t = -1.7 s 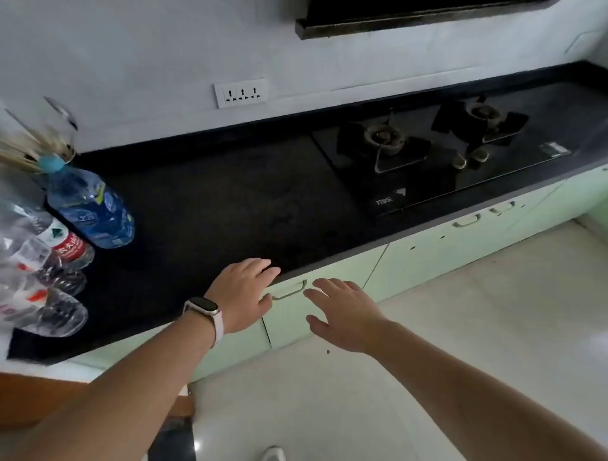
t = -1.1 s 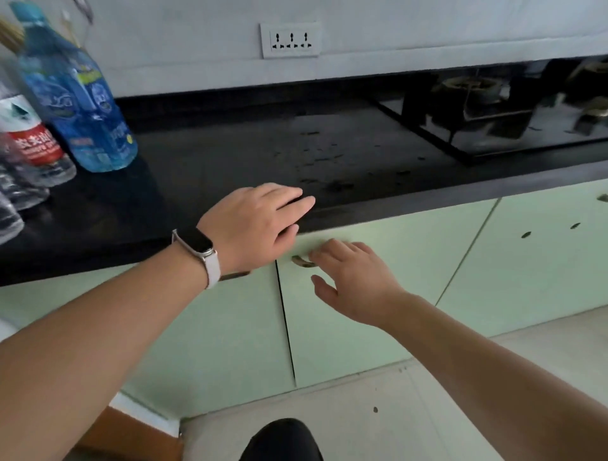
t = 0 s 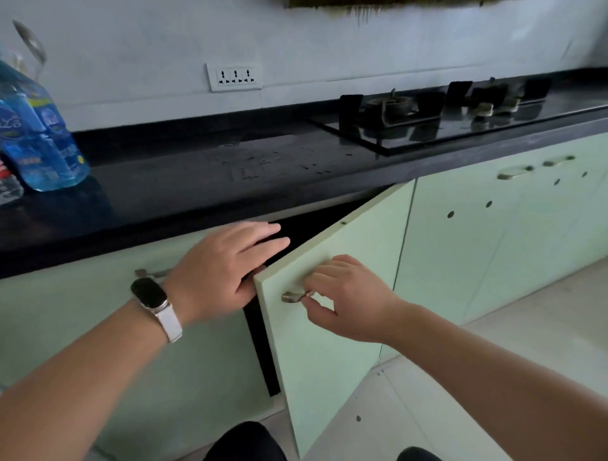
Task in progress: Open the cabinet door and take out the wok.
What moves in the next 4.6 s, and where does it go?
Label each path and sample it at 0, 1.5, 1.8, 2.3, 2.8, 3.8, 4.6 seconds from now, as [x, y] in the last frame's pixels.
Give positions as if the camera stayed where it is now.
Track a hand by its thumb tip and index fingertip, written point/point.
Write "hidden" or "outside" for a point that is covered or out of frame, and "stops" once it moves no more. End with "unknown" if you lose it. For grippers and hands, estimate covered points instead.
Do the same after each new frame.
light green cabinet door: [337, 314] [489, 332] [455, 292] stops
left hand: [258, 268]/[282, 239] [573, 299]/[568, 248] [536, 297]/[563, 251] [311, 235]/[318, 207] [234, 218]/[266, 198] [237, 213]/[269, 195] [237, 214]/[268, 193]
right hand: [307, 294]/[316, 299] outside outside [421, 308]/[409, 288] [302, 292]/[297, 273] [292, 256]/[293, 248] [311, 291]/[315, 274]

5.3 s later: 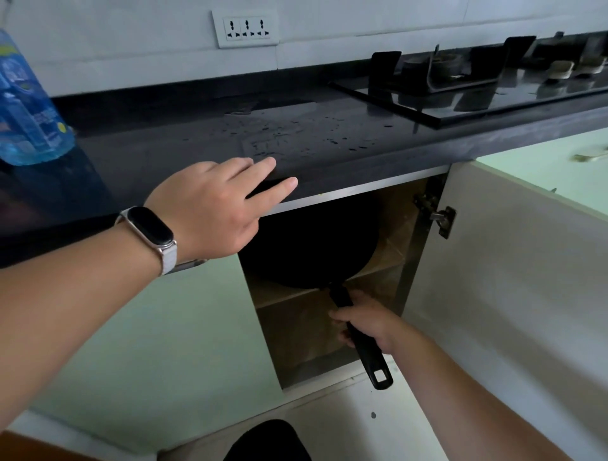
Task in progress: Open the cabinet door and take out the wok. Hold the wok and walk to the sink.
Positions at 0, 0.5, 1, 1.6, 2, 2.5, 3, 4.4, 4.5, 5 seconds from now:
black wok with long handle: [309, 240] [308, 237] [310, 240] [318, 258] [347, 286] [384, 310] [476, 314] hidden hidden hidden
left hand: [254, 201]/[284, 176] [259, 203]/[282, 176] [261, 203]/[282, 176] [263, 202]/[283, 175] [261, 201]/[284, 174] [243, 205]/[281, 180] [257, 240]/[287, 190] outside outside outside
right hand: [330, 315]/[335, 300] [318, 283]/[319, 293] [328, 287]/[330, 299] [342, 317]/[343, 321] [371, 358]/[372, 363] [422, 425]/[425, 430] outside unknown

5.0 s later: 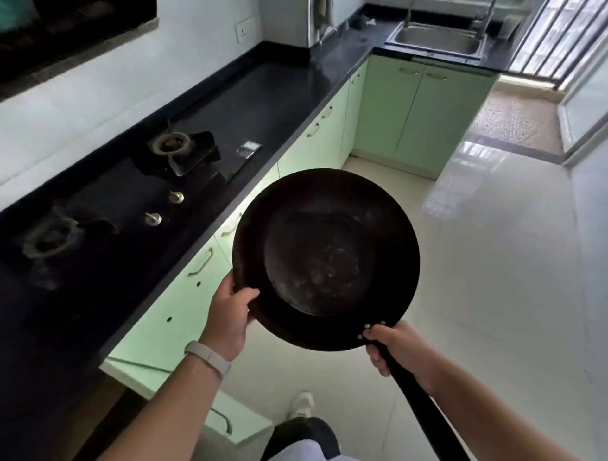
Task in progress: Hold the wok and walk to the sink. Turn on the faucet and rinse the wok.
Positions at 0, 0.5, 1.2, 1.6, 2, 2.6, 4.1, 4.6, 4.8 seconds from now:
black wok with long handle: [326, 259] [381, 173] [451, 97] [486, 69] [483, 54] [464, 24] [450, 16] [444, 24] [445, 27]
left hand: [256, 292]/[260, 269] [325, 191]/[329, 171] [399, 105]/[405, 92] [438, 79]/[444, 67] [441, 63]/[444, 54] [429, 33]/[433, 27] [421, 26]/[423, 23] [418, 33]/[419, 32] [423, 32]/[415, 35]
right hand: [368, 339]/[371, 347] [406, 234]/[407, 232] [458, 144]/[462, 139] [497, 109]/[504, 103] [493, 88]/[500, 82] [471, 49]/[474, 44] [461, 29]/[465, 23] [455, 33]/[459, 26] [458, 34]/[461, 28]

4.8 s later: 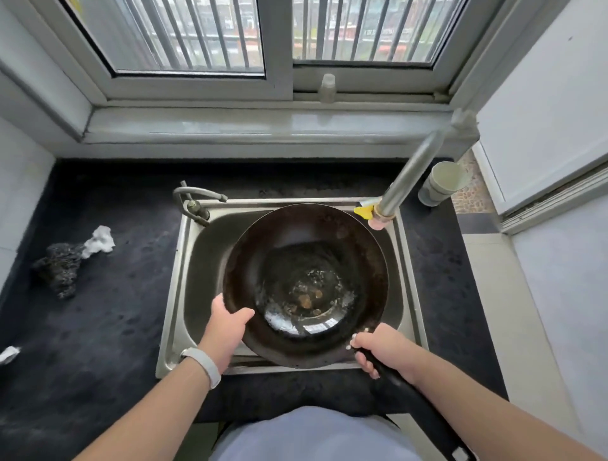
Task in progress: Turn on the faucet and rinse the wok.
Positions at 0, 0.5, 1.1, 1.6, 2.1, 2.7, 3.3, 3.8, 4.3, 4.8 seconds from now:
black wok with long handle: [306, 285] [314, 294] [326, 286] [330, 289] [331, 289] [330, 288] [312, 290] [310, 265] [341, 266] [361, 291]
left hand: [250, 310]/[233, 295] [331, 235]/[328, 217] [385, 215]/[376, 212] [377, 216]/[370, 212] [375, 218]/[373, 211] [376, 217]/[369, 210] [269, 239]/[265, 218] [231, 274]/[237, 272] [262, 278]/[269, 274] [278, 286]/[287, 284]
right hand: [355, 346]/[363, 358] [365, 348]/[373, 361] [374, 344]/[387, 359] [375, 347]/[386, 360] [375, 348]/[388, 361] [375, 347]/[389, 360] [370, 341]/[386, 357] [372, 325]/[384, 344] [399, 336]/[409, 359] [413, 371]/[422, 393]

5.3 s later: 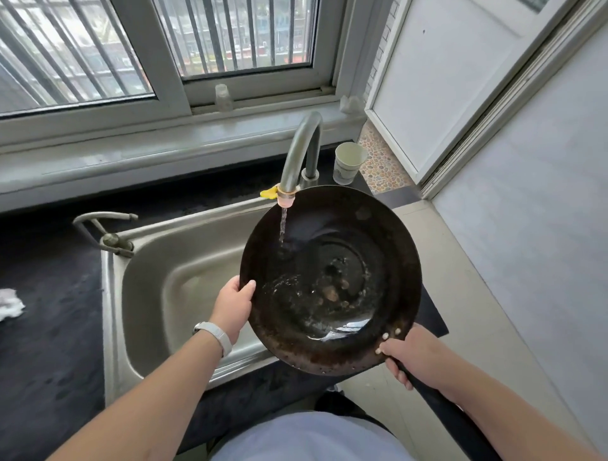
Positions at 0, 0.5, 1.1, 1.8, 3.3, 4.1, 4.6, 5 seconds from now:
black wok with long handle: [331, 280] [346, 289] [311, 298] [252, 303] [210, 256] [212, 248] [213, 249] [222, 240]
left hand: [250, 279]/[260, 282] [266, 286]/[277, 282] [231, 304]/[242, 303] [168, 339]/[184, 335] [154, 332]/[153, 315] [166, 333]/[161, 313] [178, 330]/[171, 313] [185, 311]/[180, 298]
right hand: [385, 349]/[395, 361] [396, 362]/[407, 376] [367, 353]/[375, 366] [318, 325]/[329, 326] [293, 255]/[298, 257] [295, 244]/[299, 247] [292, 239]/[300, 239] [301, 237]/[299, 236]

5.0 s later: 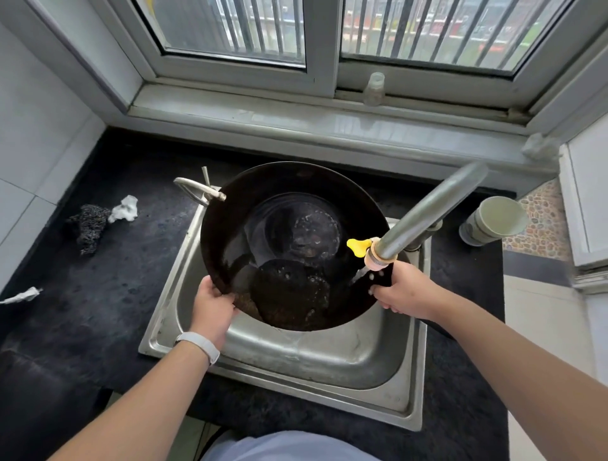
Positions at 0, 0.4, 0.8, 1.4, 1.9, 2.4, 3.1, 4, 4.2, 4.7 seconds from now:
black wok with long handle: [295, 246] [295, 247] [296, 248] [304, 239] [311, 275] [292, 278] [270, 266] [273, 297] [282, 303] [313, 330]
left hand: [234, 292]/[234, 279] [224, 298]/[229, 280] [221, 294]/[226, 275] [235, 283]/[237, 266] [247, 299]/[248, 289] [224, 306]/[227, 299] [206, 312]/[207, 297] [197, 328]/[204, 319] [202, 324]/[210, 314] [232, 324]/[244, 324]
right hand: [377, 289]/[376, 288] [375, 296]/[373, 294] [375, 296]/[373, 296] [382, 291]/[378, 291] [386, 332]/[385, 334] [370, 321]/[371, 324] [353, 288]/[354, 291] [355, 325]/[357, 326] [362, 337]/[365, 340] [388, 389]/[395, 405]

